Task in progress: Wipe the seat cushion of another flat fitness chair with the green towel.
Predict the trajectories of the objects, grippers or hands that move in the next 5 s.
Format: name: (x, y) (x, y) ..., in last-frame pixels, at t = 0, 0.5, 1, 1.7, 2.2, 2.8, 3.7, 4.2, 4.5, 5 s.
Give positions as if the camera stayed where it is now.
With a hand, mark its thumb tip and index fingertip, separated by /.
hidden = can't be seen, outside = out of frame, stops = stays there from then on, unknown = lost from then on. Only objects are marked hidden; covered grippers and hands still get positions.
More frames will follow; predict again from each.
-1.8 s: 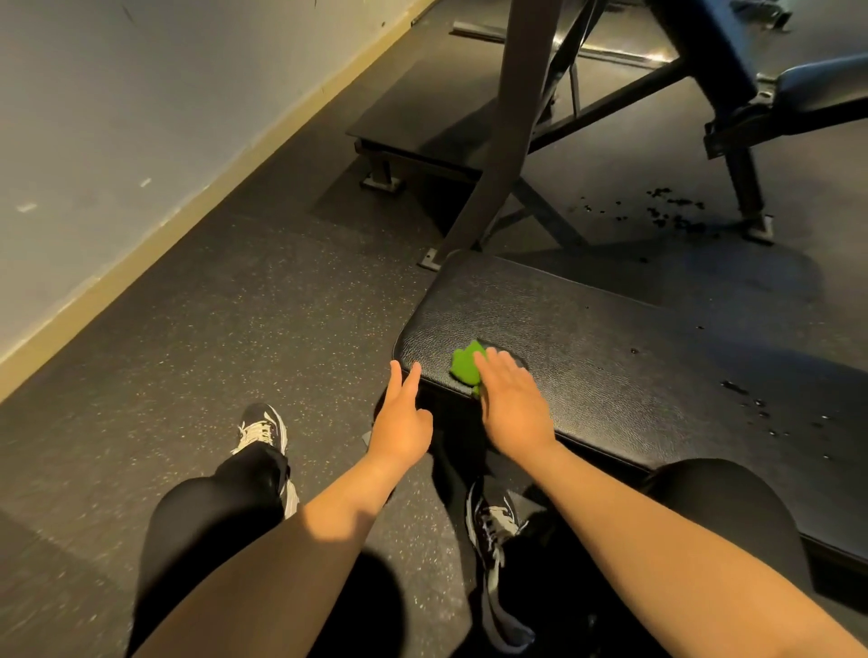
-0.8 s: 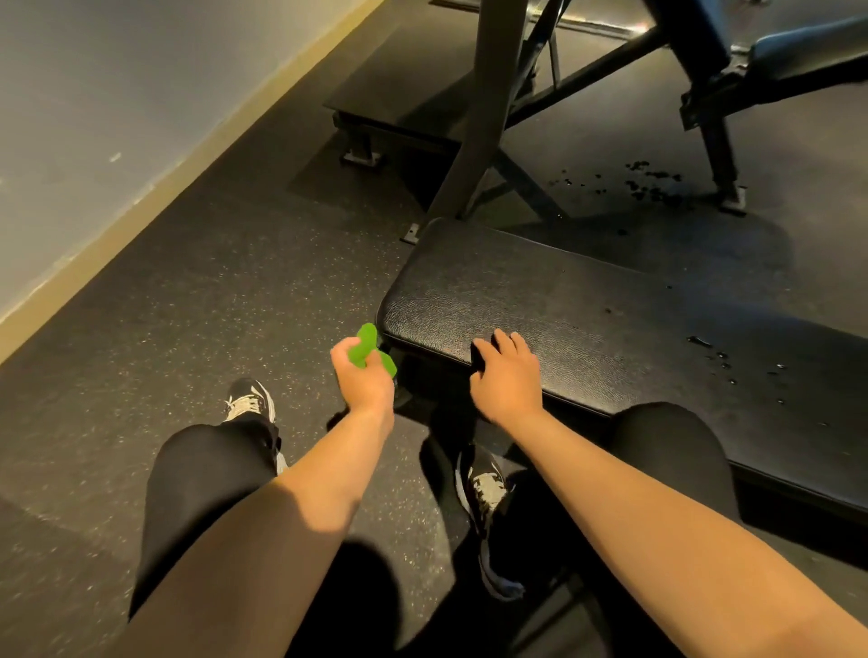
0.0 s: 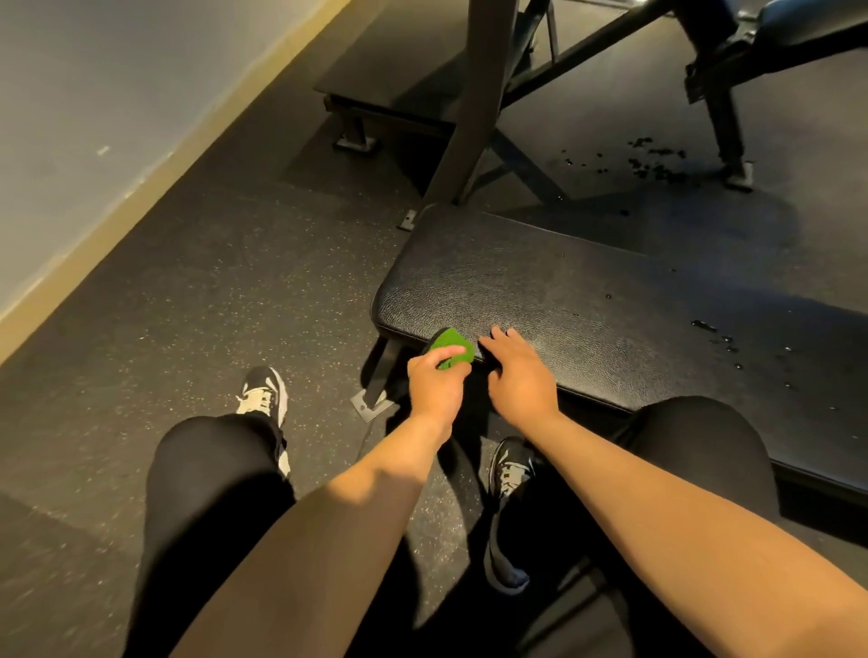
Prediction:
green and gray towel: (450, 347) (439, 341) (504, 369) (527, 374) (504, 376) (575, 391) (567, 363) (487, 337) (554, 371) (479, 380)
left hand: (468, 365)/(469, 349) (451, 347)/(445, 339) (515, 380)/(510, 367) (545, 390)/(550, 383) (502, 381)/(498, 372) (585, 412)/(586, 399) (556, 396)/(583, 357) (505, 362)/(500, 328) (566, 405)/(580, 382) (479, 381)/(472, 374)
right hand: (498, 368)/(485, 332) (527, 385)/(509, 346) (556, 395)/(540, 358) (576, 401)/(553, 369) (586, 406)/(573, 372) (603, 408)/(585, 377) (609, 402)/(588, 371) (599, 409)/(586, 367) (613, 402)/(598, 365) (588, 408)/(572, 373)

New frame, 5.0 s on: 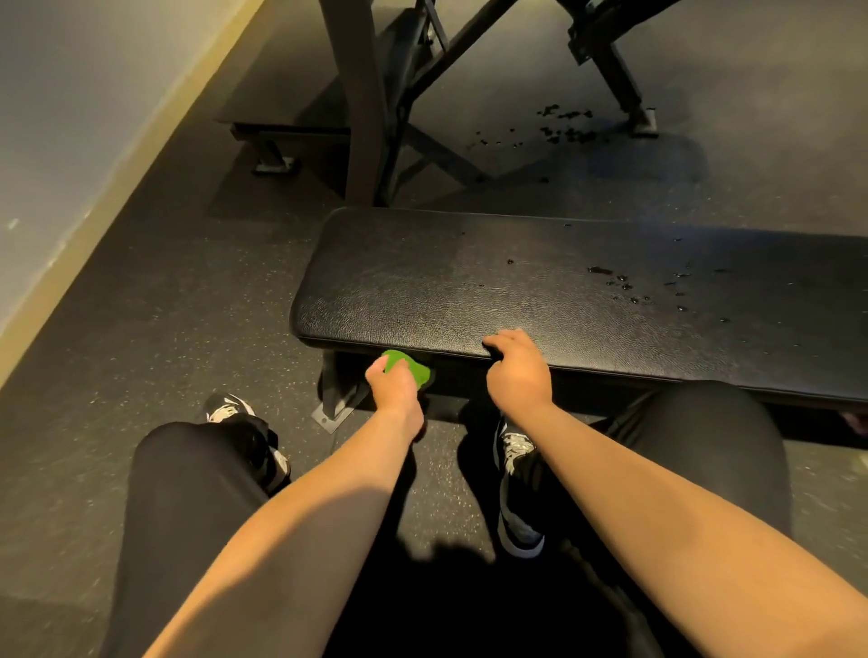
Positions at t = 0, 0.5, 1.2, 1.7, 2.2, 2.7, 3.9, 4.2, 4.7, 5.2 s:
green and gray towel: (407, 368) (464, 364) (487, 331) (446, 321) (493, 302) (511, 287) (448, 274) (509, 252) (484, 235) (428, 228)
left hand: (405, 369)/(401, 364) (470, 365)/(463, 360) (465, 337)/(474, 323) (438, 345)/(421, 311) (440, 341)/(423, 312) (441, 341)/(423, 314) (445, 312)/(423, 282) (447, 314)/(425, 282) (451, 283)/(433, 253) (450, 284)/(432, 258)
right hand: (503, 370)/(485, 341) (496, 359)/(483, 339) (507, 341)/(493, 320) (454, 349)/(436, 307) (497, 332)/(495, 284) (515, 315)/(513, 271) (461, 304)/(441, 268) (514, 280)/(513, 243) (500, 261)/(485, 226) (445, 247)/(425, 219)

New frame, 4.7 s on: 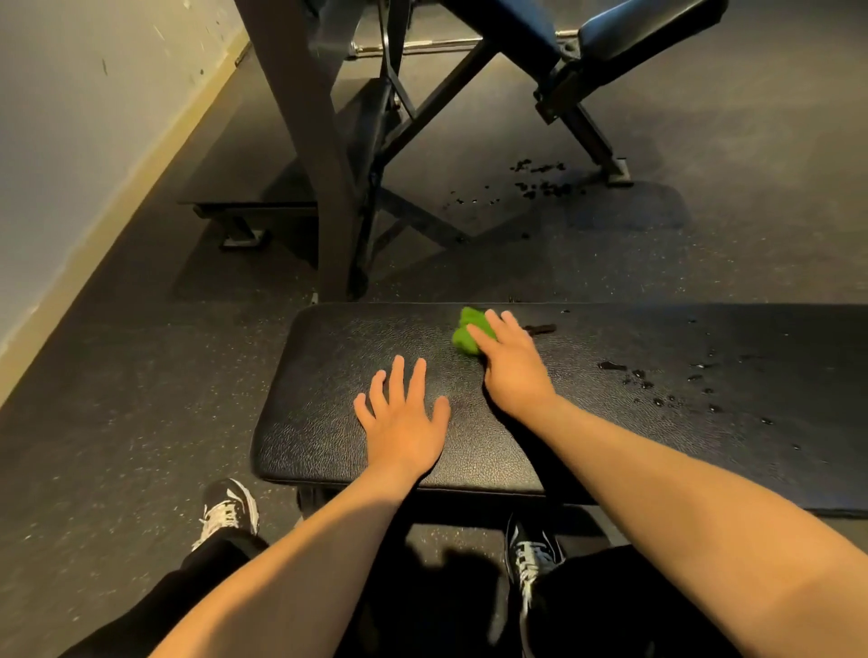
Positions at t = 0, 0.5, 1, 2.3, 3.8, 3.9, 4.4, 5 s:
green and gray towel: (475, 331) (410, 326) (475, 310) (601, 310) (519, 407) (531, 399) (455, 373) (505, 363)
left hand: (442, 395)/(418, 358) (442, 397)/(418, 362) (441, 397)/(418, 359) (504, 397)/(493, 359) (517, 463)/(485, 399) (515, 464)/(478, 400) (466, 473)/(430, 410) (443, 472)/(415, 419)
right hand: (496, 360)/(475, 320) (431, 347)/(406, 316) (479, 342)/(472, 304) (603, 343)/(608, 303) (534, 438)/(517, 394) (551, 433)/(536, 388) (462, 406)/(447, 362) (495, 388)/(500, 354)

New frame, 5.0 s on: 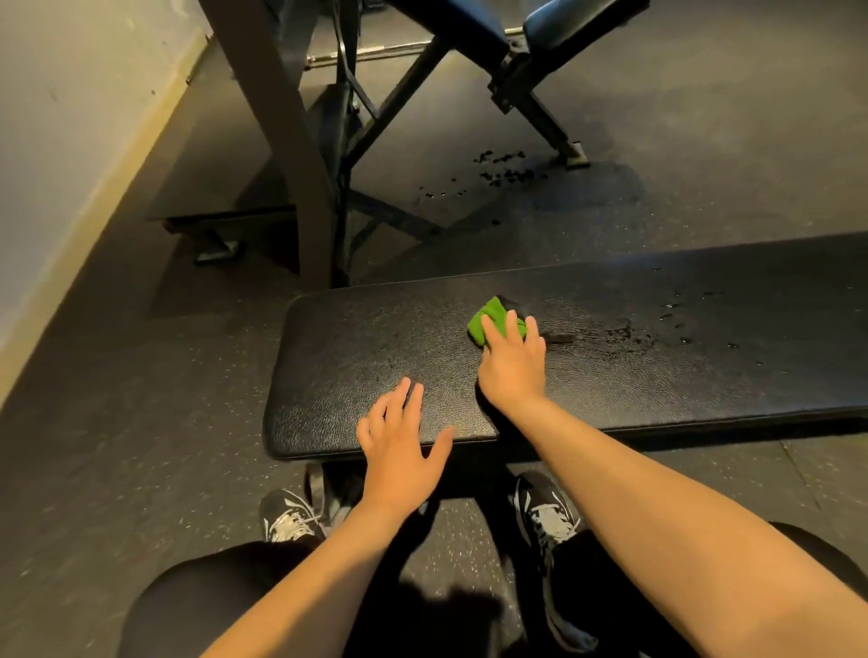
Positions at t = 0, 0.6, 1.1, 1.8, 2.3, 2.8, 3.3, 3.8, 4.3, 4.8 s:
green and gray towel: (494, 323) (416, 367) (461, 355) (433, 381) (419, 366) (360, 382) (433, 341) (396, 346) (574, 315) (577, 378)
left hand: (449, 426)/(416, 383) (409, 429)/(392, 395) (427, 417)/(405, 381) (413, 379)/(414, 354) (411, 381)/(431, 395) (342, 408)/(332, 384) (376, 414)/(353, 386) (395, 406)/(374, 373) (475, 414)/(465, 379) (483, 420)/(478, 386)
right hand: (487, 346)/(488, 316) (432, 390)/(410, 361) (474, 362)/(461, 338) (435, 387)/(432, 357) (422, 385)/(409, 358) (367, 397)/(348, 372) (441, 362)/(426, 336) (408, 367)/(389, 340) (576, 353)/(574, 314) (585, 422)/(571, 374)

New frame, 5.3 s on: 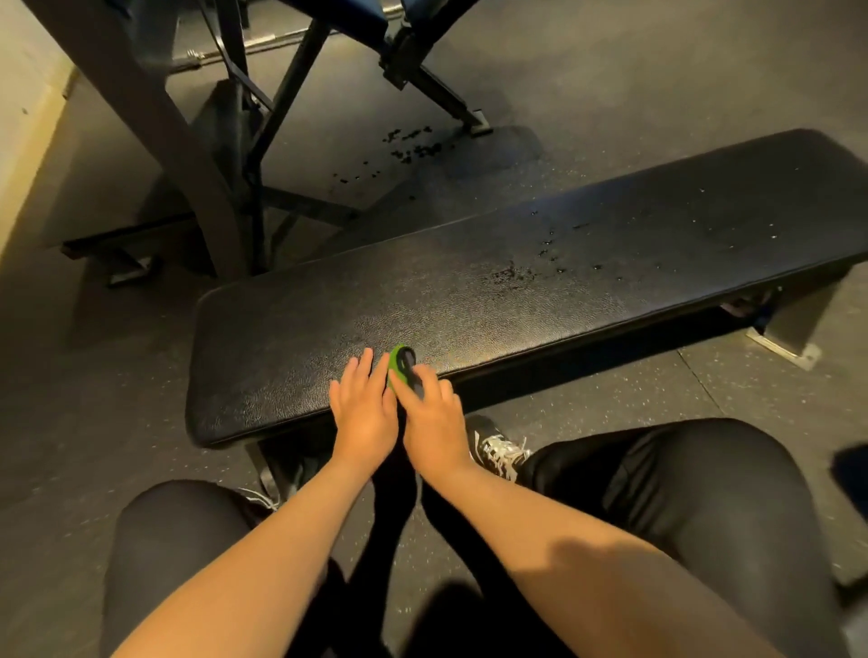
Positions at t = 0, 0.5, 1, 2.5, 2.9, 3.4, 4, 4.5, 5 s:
green and gray towel: (403, 364) (490, 357) (457, 372) (451, 382) (454, 382) (482, 367) (570, 337) (553, 346) (588, 330)
left hand: (385, 385)/(383, 352) (379, 399)/(384, 360) (396, 397)/(405, 360) (387, 409)/(397, 367) (401, 391)/(406, 359) (437, 375)/(435, 347) (496, 356)/(501, 326) (523, 354)/(521, 318) (525, 354)/(520, 320)
right hand: (415, 419)/(394, 371) (473, 381)/(482, 350) (451, 407)/(448, 367) (458, 368)/(433, 395) (462, 366)/(461, 385) (485, 352)/(499, 367) (584, 322)/(595, 343) (558, 332)/(551, 363) (598, 320)/(594, 349)

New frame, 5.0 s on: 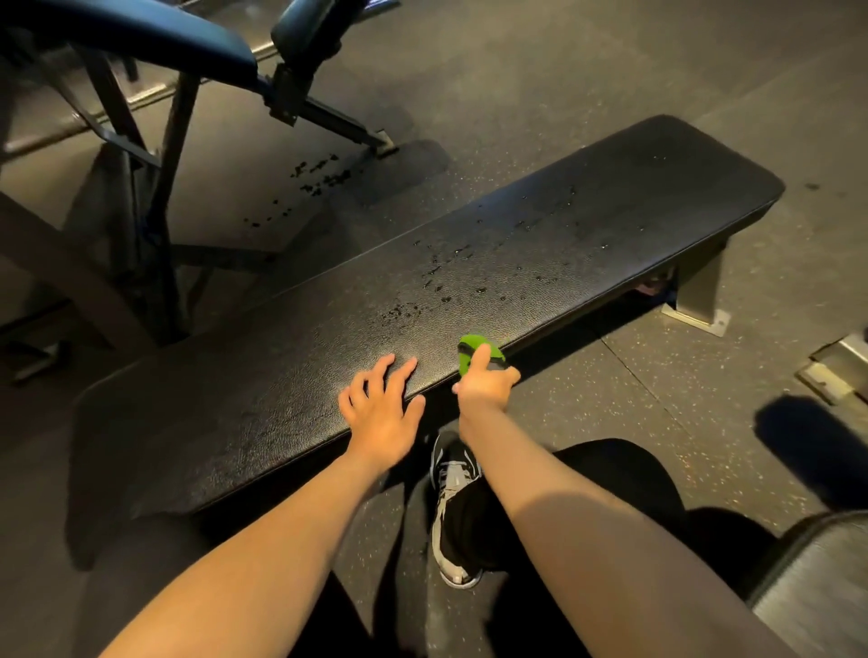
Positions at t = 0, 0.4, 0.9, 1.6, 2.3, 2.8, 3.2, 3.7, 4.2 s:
green and gray towel: (479, 355) (412, 348) (357, 376) (401, 336) (389, 340) (412, 279) (432, 268) (375, 296) (355, 286)
left hand: (418, 394)/(410, 359) (404, 392)/(412, 386) (350, 408)/(340, 378) (377, 384)/(360, 354) (377, 379)/(364, 346) (369, 360)/(351, 327) (371, 359)/(352, 327) (372, 357)/(351, 325) (350, 324)/(324, 300)
right hand: (484, 345)/(491, 372) (403, 338)/(423, 338) (364, 390)/(357, 363) (405, 373)/(395, 347) (411, 370)/(386, 343) (417, 316)/(407, 282) (456, 296)/(437, 263) (409, 317)/(377, 292) (383, 298)/(357, 277)

